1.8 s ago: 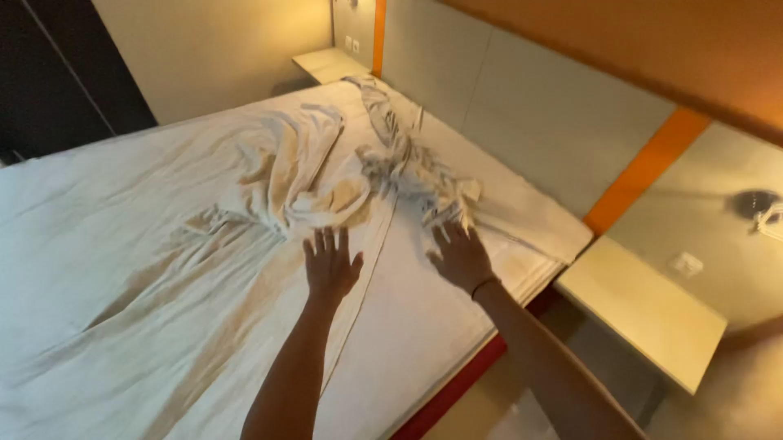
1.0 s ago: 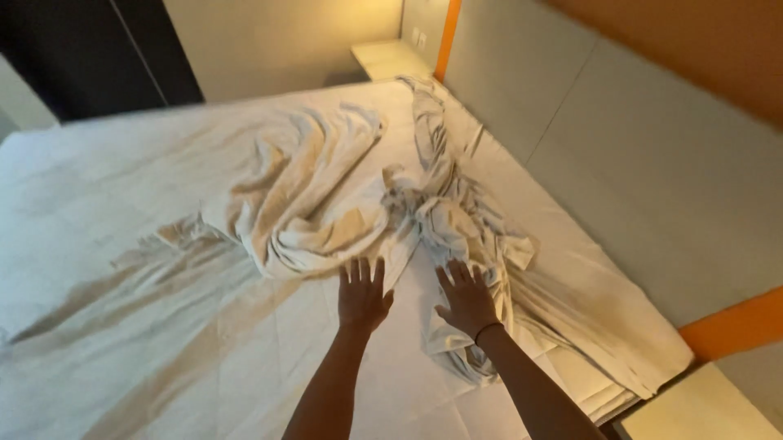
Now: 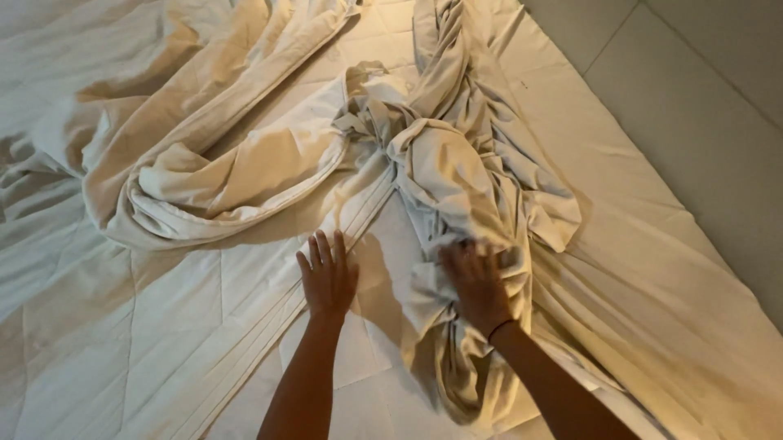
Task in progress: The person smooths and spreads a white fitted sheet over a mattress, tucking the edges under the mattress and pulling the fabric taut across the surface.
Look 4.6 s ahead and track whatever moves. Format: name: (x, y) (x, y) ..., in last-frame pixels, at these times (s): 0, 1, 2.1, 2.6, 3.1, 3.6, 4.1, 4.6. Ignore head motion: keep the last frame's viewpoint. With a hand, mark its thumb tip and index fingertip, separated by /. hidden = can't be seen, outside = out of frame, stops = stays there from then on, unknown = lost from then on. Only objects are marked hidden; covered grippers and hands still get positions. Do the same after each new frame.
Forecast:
white quilted mattress cover: (104, 177) (104, 177) (104, 177) (104, 177) (104, 177) outside (36, 195) (51, 202)
crumpled grey bed sheet: (465, 183) (488, 202) (552, 256) (533, 156) stops
left hand: (356, 264)/(334, 232) (475, 276)/(458, 235) (650, 335)/(657, 290) (439, 240)/(426, 199) (373, 247)/(343, 207) (344, 214)/(332, 186) (350, 223)/(336, 192) (361, 272)/(357, 242)
right hand: (456, 292)/(443, 249) (581, 246)/(574, 223) (758, 358)/outside (515, 234)/(531, 198) (417, 212)/(405, 180) (391, 170)/(382, 153) (410, 181)/(408, 171) (437, 242)/(438, 230)

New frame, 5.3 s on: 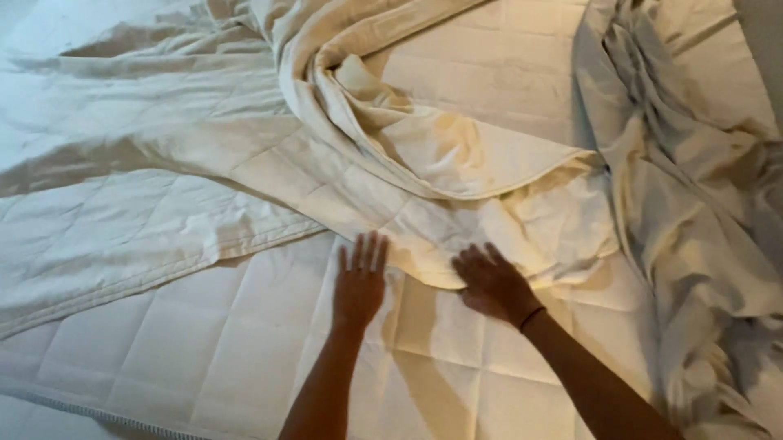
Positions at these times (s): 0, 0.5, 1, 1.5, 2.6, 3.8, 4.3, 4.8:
white quilted mattress cover: (251, 116) (223, 119) (206, 129) (236, 94) (203, 81) (224, 94) (194, 117) (173, 105)
left hand: (385, 272)/(382, 238) (325, 223)/(317, 196) (296, 236)/(286, 216) (300, 281)/(285, 266) (181, 260)/(163, 235) (118, 215)/(106, 197) (24, 280)/(5, 262) outside
right hand: (465, 294)/(456, 260) (386, 223)/(375, 195) (386, 205)/(372, 180) (413, 239)/(394, 211) (221, 252)/(201, 215) (138, 210)/(126, 189) (32, 293)/(27, 264) outside

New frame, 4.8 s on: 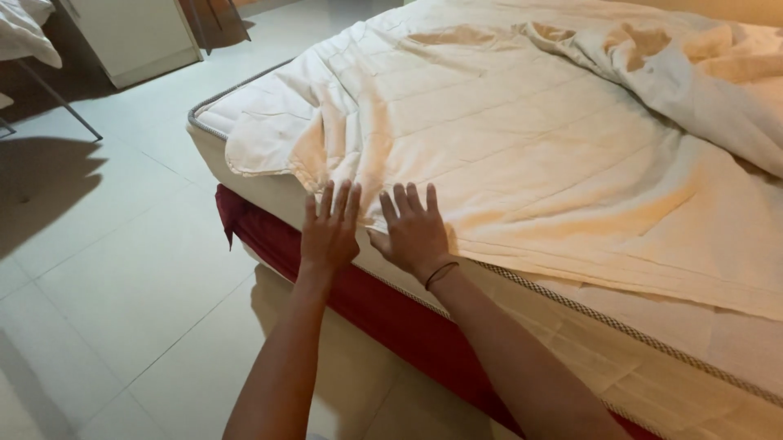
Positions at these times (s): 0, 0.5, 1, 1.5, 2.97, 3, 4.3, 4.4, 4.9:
white quilted mattress cover: (538, 110) (538, 110) (538, 110) (499, 107) (483, 113) (482, 113) (533, 134) (531, 140) (497, 142)
left hand: (345, 222)/(353, 184) (326, 185)/(327, 152) (305, 189)/(305, 166) (293, 162)/(290, 140) (243, 169)/(241, 156) (243, 167)/(242, 157) (298, 180)/(298, 156) (317, 189)/(318, 163) (463, 276)/(464, 242)
right hand: (372, 235)/(387, 192) (352, 212)/(362, 163) (321, 197)/(316, 159) (308, 167)/(326, 145) (266, 183)/(276, 182) (268, 183)/(276, 186) (327, 186)/(345, 170) (345, 199)/(361, 177) (491, 293)/(517, 283)

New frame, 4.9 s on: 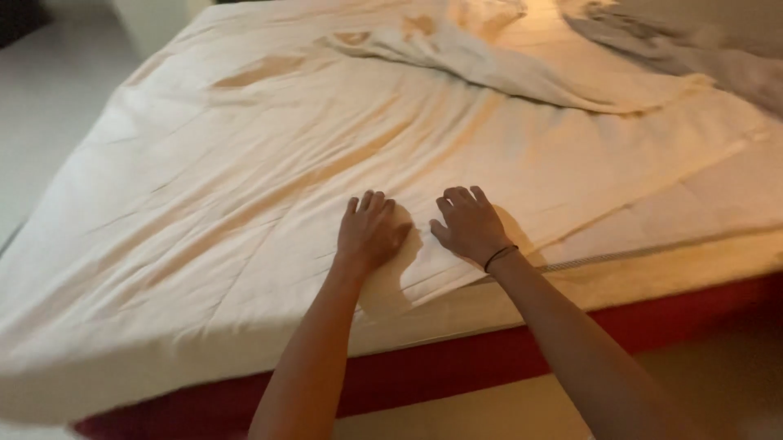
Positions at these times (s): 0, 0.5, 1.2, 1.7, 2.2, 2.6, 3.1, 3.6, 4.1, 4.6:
white quilted mattress cover: (343, 128) (365, 136) (400, 141) (424, 141) (469, 151) (484, 166) (509, 162) (457, 144) (407, 139) (376, 150)
left hand: (409, 226)/(390, 205) (572, 269)/(546, 232) (577, 289)/(565, 287) (632, 309)/(629, 262) (667, 273)/(657, 237) (686, 282)/(672, 268) (726, 301)/(720, 283) (632, 276)/(603, 220) (484, 266)/(451, 219) (432, 292)/(420, 250)
right hand: (435, 223)/(443, 205) (607, 254)/(601, 235) (624, 287)/(627, 283) (700, 277)/(696, 244) (714, 269)/(718, 240) (721, 282)/(719, 276) outside/(780, 300) (655, 285)/(651, 242) (486, 266)/(495, 226) (473, 287)/(465, 247)

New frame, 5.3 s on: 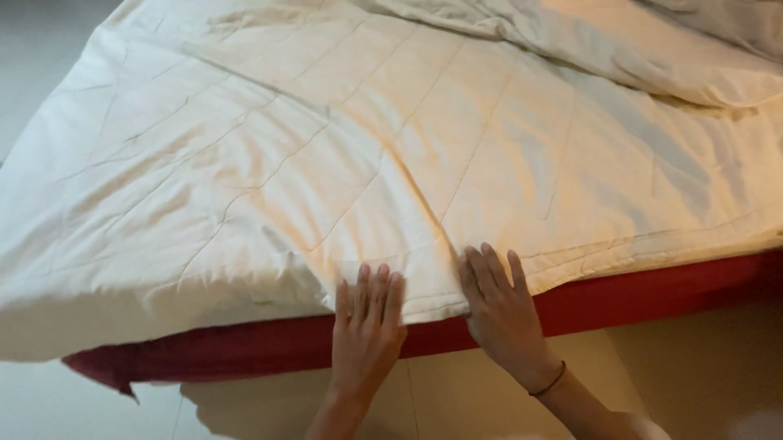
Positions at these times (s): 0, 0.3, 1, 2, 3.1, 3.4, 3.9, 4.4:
white quilted mattress cover: (367, 104) (346, 121) (366, 110) (351, 97) stops
left hand: (396, 316)/(393, 274) (369, 292)/(363, 253) (330, 207)/(316, 173) (300, 210)/(270, 174) (476, 201)/(427, 149) (714, 349)/(675, 267) outside outside
right hand: (477, 302)/(465, 257) (403, 313)/(404, 249) (348, 219)/(328, 171) (307, 210)/(307, 160) (585, 158)/(583, 121) outside outside outside

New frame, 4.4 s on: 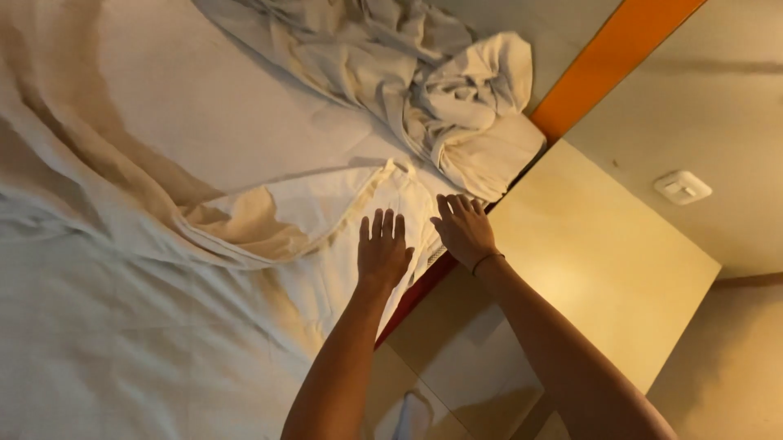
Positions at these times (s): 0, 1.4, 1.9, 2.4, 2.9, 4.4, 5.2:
white quilted mattress cover: (122, 269) (211, 243) (149, 254) (135, 247) (147, 252) (21, 238) (12, 225)
left hand: (410, 250)/(397, 216) (450, 225)/(445, 217) (389, 216)/(382, 192) (360, 191)/(357, 188) (359, 183)/(355, 180) (280, 170)/(257, 153) (237, 150)/(233, 143)
right hand: (434, 224)/(441, 200) (455, 193)/(462, 190) (412, 207)/(408, 174) (408, 178)/(410, 176) (406, 185)/(409, 182) (313, 173)/(318, 172) (285, 142)/(294, 137)

